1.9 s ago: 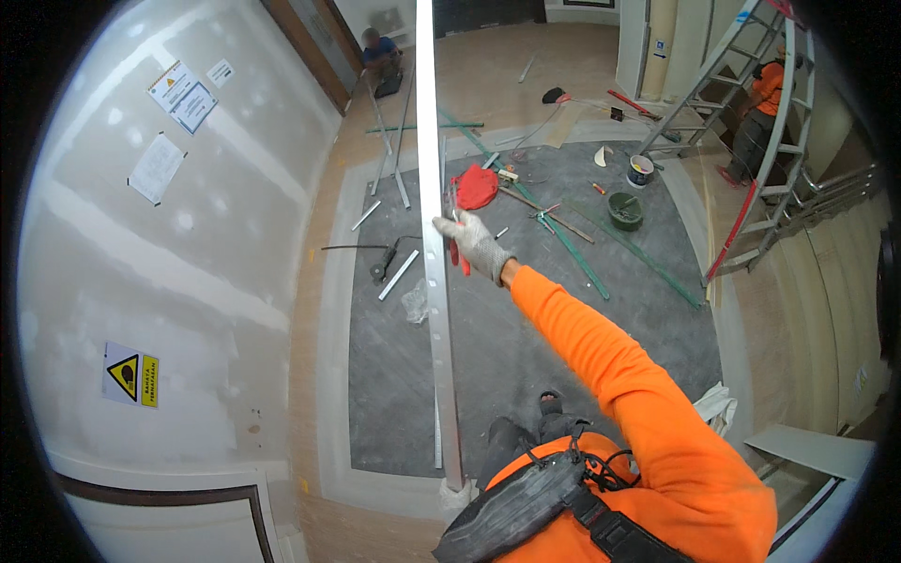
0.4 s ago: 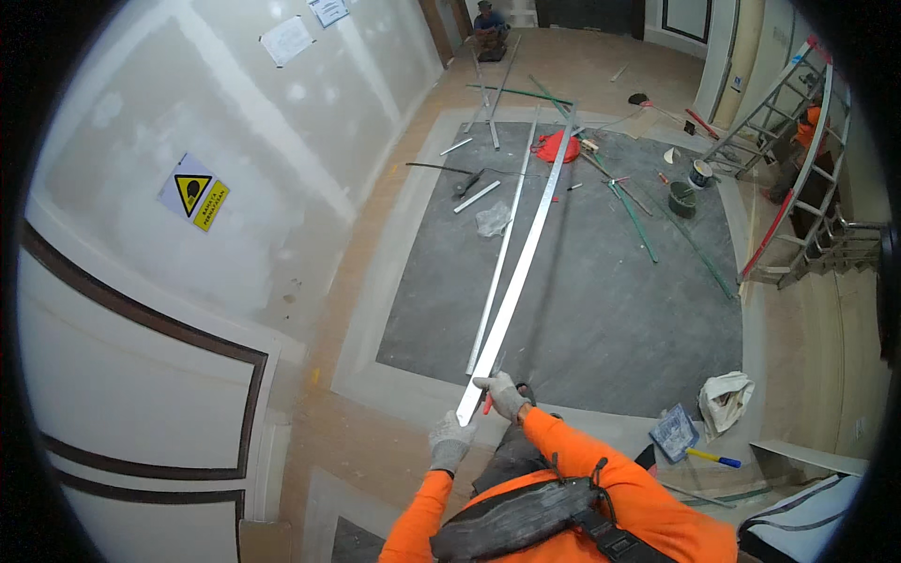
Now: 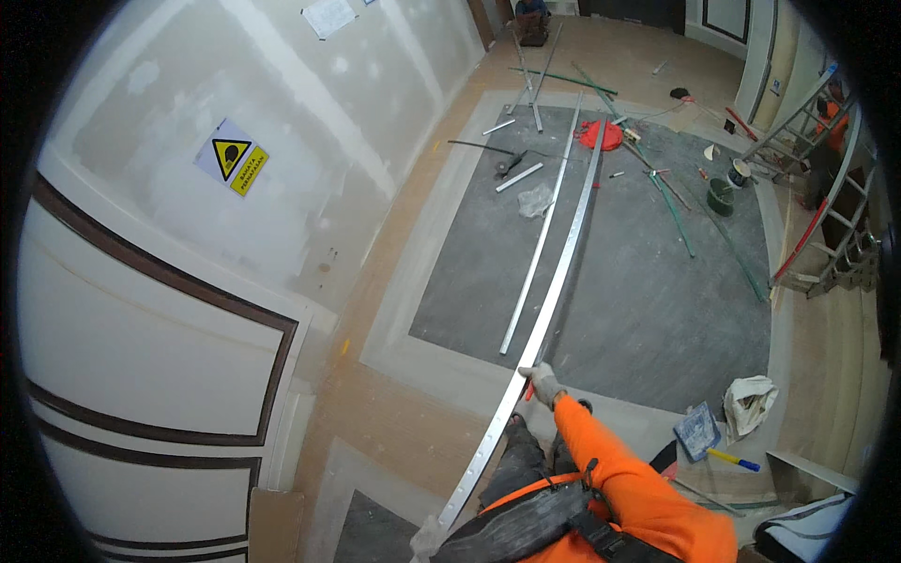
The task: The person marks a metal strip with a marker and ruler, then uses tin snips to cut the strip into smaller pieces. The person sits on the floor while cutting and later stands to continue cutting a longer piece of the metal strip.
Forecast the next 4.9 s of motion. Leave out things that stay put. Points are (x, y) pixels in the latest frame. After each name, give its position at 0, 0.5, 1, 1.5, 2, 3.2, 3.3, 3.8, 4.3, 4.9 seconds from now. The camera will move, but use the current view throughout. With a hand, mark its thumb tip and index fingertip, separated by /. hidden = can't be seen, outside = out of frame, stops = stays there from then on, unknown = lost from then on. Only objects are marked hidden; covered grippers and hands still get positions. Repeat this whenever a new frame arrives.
long silver metal strip: (543, 321) (490, 382) (424, 493) (407, 511) outside outside stops
red-handled tin snips: (531, 387) (518, 366) (435, 524) (426, 532) outside outside outside outside stops
left hand: (454, 523)/(438, 523) (399, 552)/(383, 549) (407, 550)/(398, 539) outside outside outside outside outside outside outside
right hand: (516, 368)/(518, 376) (523, 343)/(519, 345) (435, 507)/(429, 508) (425, 525)/(424, 521) outside outside outside stops

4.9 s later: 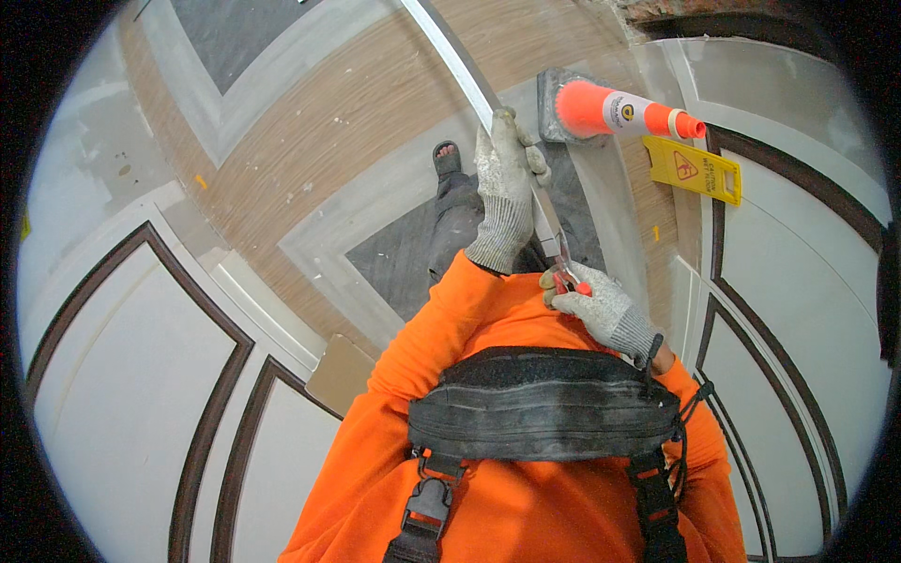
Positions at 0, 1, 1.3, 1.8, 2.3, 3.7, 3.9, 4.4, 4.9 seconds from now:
right hand: (554, 301)/(550, 290) (546, 300)/(545, 291) (544, 295)/(543, 291) (543, 288)/(545, 289) (538, 279)/(543, 295) (533, 272)/(539, 294) (532, 271)/(538, 295) (530, 272)/(540, 292) (527, 272)/(533, 294)

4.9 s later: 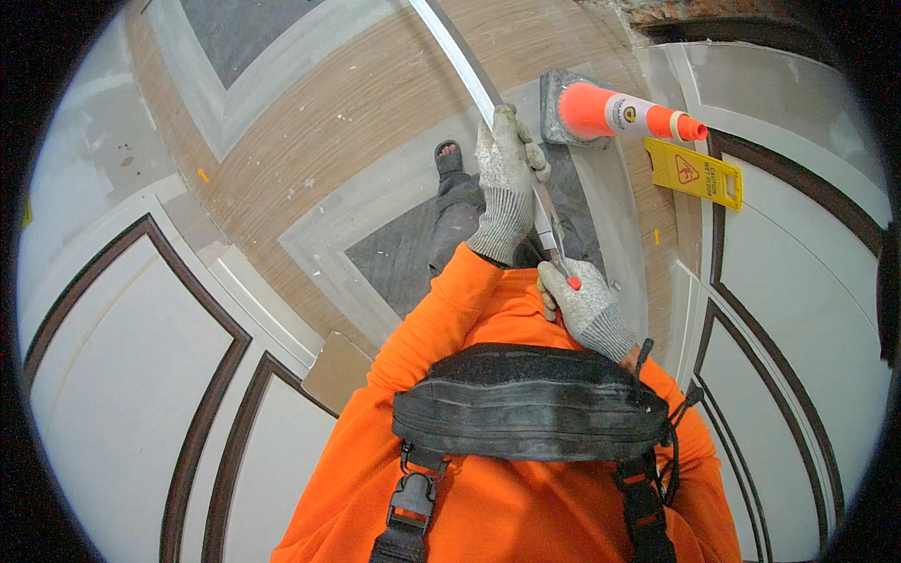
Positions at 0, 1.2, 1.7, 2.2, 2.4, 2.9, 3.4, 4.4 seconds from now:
red-handled tin snips: (563, 266) (565, 286) (573, 292) (592, 285) (577, 274) (565, 262) stops
left hand: (502, 108)/(515, 116) (468, 103)/(526, 99) (452, 108)/(520, 104) (453, 112)/(518, 105) (453, 112)/(518, 106) (453, 113)/(514, 113) stops
right hand: (539, 268)/(543, 291) (546, 303)/(548, 283) (573, 314)/(571, 294) (586, 306)/(587, 294) (567, 291)/(569, 279) (548, 276)/(553, 269) (545, 266)/(548, 277) (538, 259)/(541, 278)

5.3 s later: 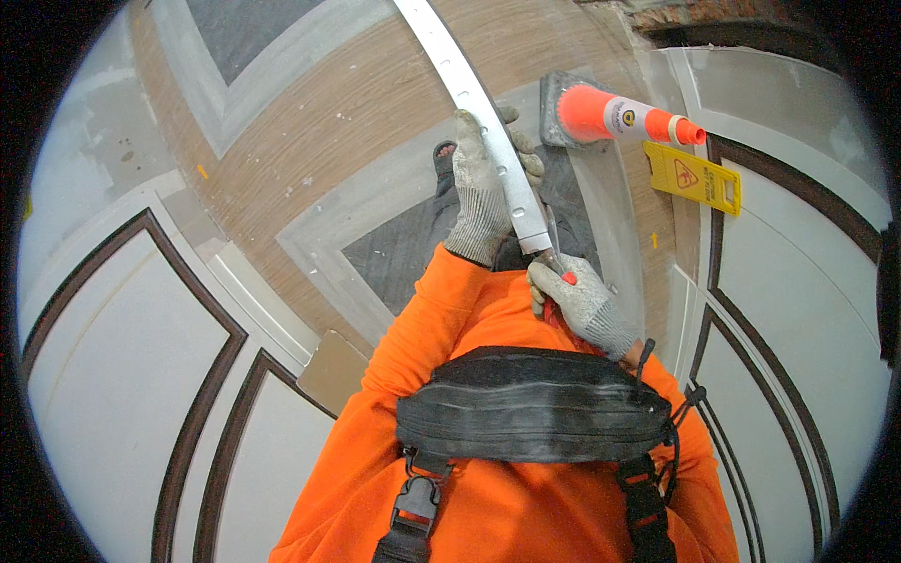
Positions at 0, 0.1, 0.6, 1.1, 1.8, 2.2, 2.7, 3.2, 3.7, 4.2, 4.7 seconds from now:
red-handled tin snips: (558, 265) (558, 265) (566, 282) (550, 274) (556, 268) (551, 270) (552, 270) (553, 271) (549, 266) (550, 267) (550, 276)
left hand: (454, 112)/(508, 120) (452, 113)/(505, 118) (449, 103)/(505, 109) (468, 106)/(500, 99) stops
right hand: (530, 267)/(534, 285) (532, 273)/(531, 286) (547, 298)/(543, 285) (532, 284)/(533, 273) (531, 271)/(534, 289) (525, 271)/(529, 290) (527, 270)/(528, 291) (526, 272)/(529, 292) (523, 265)/(522, 288) (523, 265)/(527, 292) (529, 286)/(521, 279)

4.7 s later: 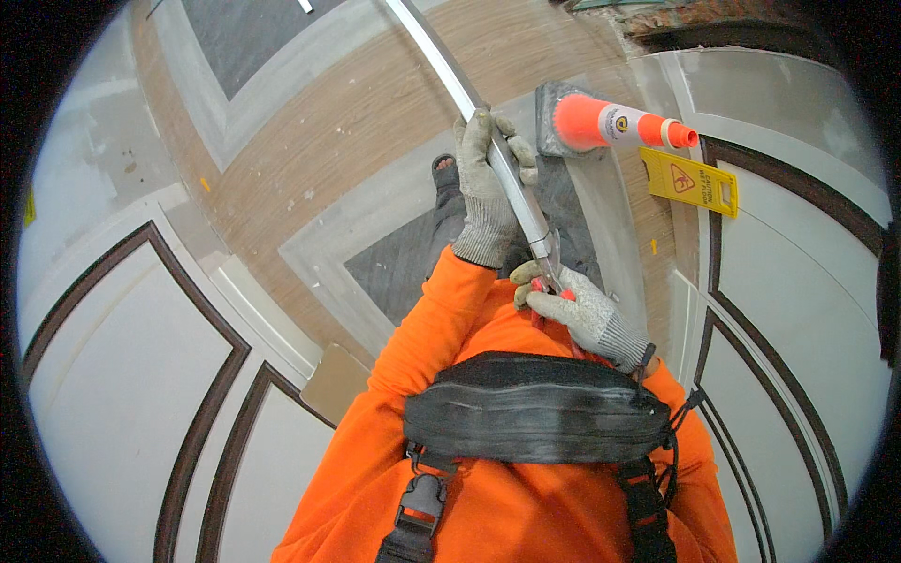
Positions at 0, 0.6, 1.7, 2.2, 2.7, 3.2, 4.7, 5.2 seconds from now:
red-handled tin snips: (550, 280) (564, 277) (566, 266) (566, 268) (563, 267) stops
left hand: (468, 116)/(495, 113) (455, 117)/(505, 106) (453, 122)/(507, 114) (456, 123)/(507, 114) (455, 123)/(506, 116) (456, 126)/(506, 118) (455, 125)/(505, 115) (449, 121)/(504, 114)
right hand: (529, 291)/(521, 285) (548, 299)/(537, 276) (546, 275)/(546, 273) (542, 268)/(542, 284) (540, 268)/(538, 280) (537, 273)/(537, 275) (533, 268)/(533, 276) (531, 271)/(521, 272)

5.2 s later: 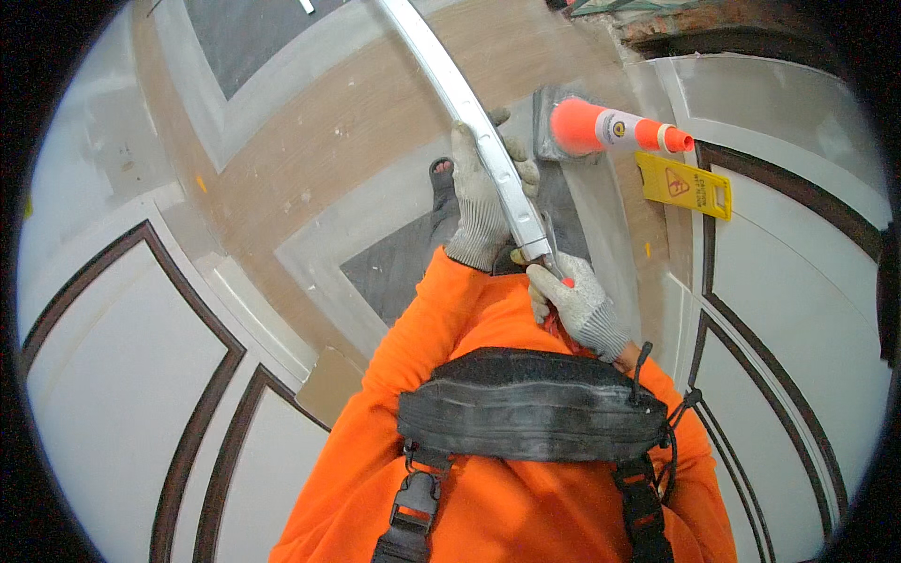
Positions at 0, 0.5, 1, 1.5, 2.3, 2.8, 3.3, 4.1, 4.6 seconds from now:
long silver metal strip: (463, 104) (452, 50) outside outside hidden hidden hidden hidden hidden
red-handled tin snips: (556, 267) (596, 328) (641, 300) (636, 269) (726, 187) (722, 192) (726, 188) (724, 177) (736, 186)
left hand: (451, 124)/(504, 118) (446, 81)/(521, 91) (308, 42)/(429, 15) (360, 5)/outside outside outside/(663, 3) outside/(667, 1) outside outside
right hand: (529, 272)/(519, 274) (578, 346)/(571, 300) (626, 299)/(653, 237) (651, 275)/(658, 210) (729, 212)/(738, 175) (724, 205)/(732, 159) (722, 203)/(732, 148) (724, 202)/(733, 153) (735, 213)/(735, 184)

